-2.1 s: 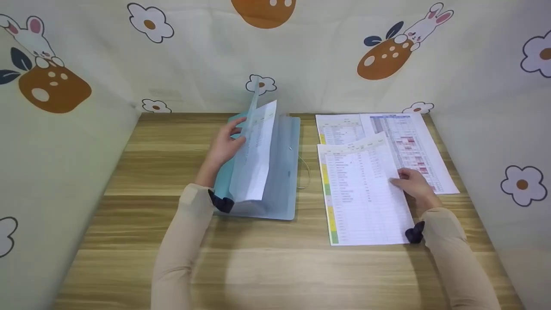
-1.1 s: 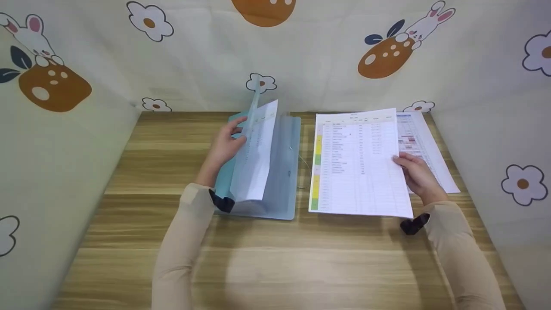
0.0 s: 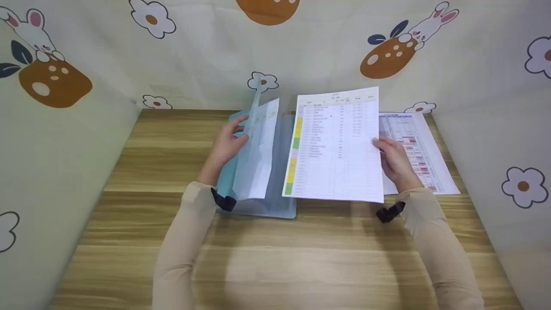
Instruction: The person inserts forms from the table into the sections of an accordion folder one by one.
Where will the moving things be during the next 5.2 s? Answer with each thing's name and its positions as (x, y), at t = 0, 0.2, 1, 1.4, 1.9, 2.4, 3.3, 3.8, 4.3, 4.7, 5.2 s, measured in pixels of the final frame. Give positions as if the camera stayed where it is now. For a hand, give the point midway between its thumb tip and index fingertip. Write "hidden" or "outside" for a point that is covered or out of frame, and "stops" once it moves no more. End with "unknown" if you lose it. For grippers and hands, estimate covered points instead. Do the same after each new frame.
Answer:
form with yellow and green edge: (335, 146) (331, 143) (309, 152) (296, 151) (286, 152) (282, 153) (279, 153) (278, 154) (279, 156) (278, 158) (276, 160)
right hand: (368, 141) (365, 139) (337, 146) (322, 145) (303, 145) (292, 146) (283, 147) (280, 149) (276, 158) (275, 165) (270, 168)

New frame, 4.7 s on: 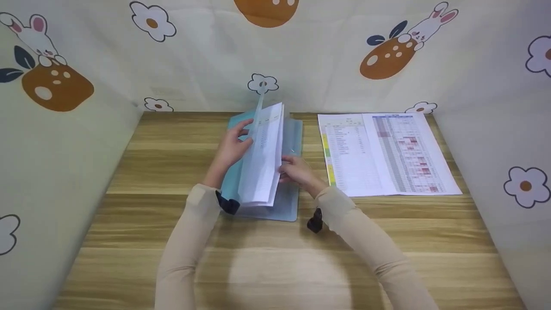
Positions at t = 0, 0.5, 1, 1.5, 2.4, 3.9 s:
right hand: (275, 166) (271, 169) (270, 181) (274, 179) (347, 155) (438, 168)

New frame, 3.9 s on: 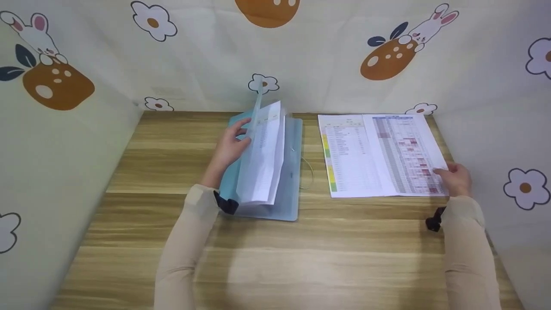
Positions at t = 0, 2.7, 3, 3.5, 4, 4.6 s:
form with red and gray table: (407, 154) hidden (389, 148) (361, 151) (340, 153) (333, 145)

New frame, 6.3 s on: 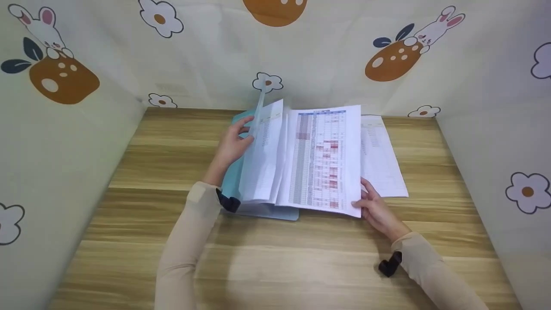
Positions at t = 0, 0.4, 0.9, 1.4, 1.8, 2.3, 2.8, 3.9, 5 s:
form with red and gray table: (320, 159) (316, 158) (309, 158) (308, 160) (312, 154) (303, 154) (298, 155) (295, 159) (289, 158)
right hand: (351, 193) (343, 190) (333, 190) (331, 180) (334, 177) (322, 176) (307, 176) (305, 169) (290, 170)

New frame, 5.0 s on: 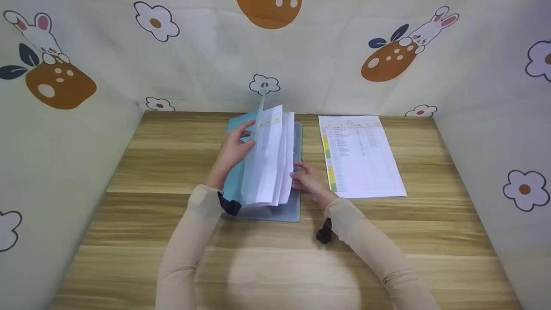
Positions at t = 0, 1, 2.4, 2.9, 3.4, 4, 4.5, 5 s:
right hand: (288, 172) (283, 171) (303, 167) (335, 158) (359, 154) (386, 157) (392, 164) (391, 168)

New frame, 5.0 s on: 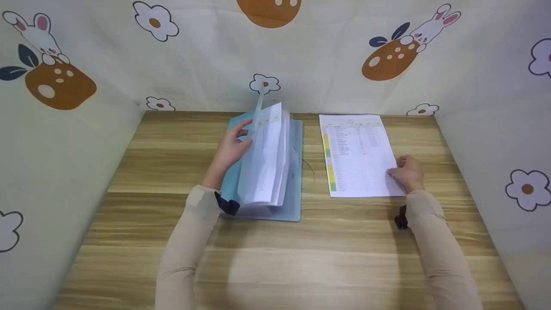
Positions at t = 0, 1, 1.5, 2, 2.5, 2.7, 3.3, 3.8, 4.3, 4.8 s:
form with yellow and green edge: (360, 155) (359, 153) (360, 155) (359, 157) (356, 151) (352, 150) (338, 149) (331, 152) (335, 156) (339, 160)
right hand: (392, 168) (390, 171) (393, 170) (390, 174) (385, 174) (381, 175) (368, 175) (360, 178) (365, 182) (369, 185)

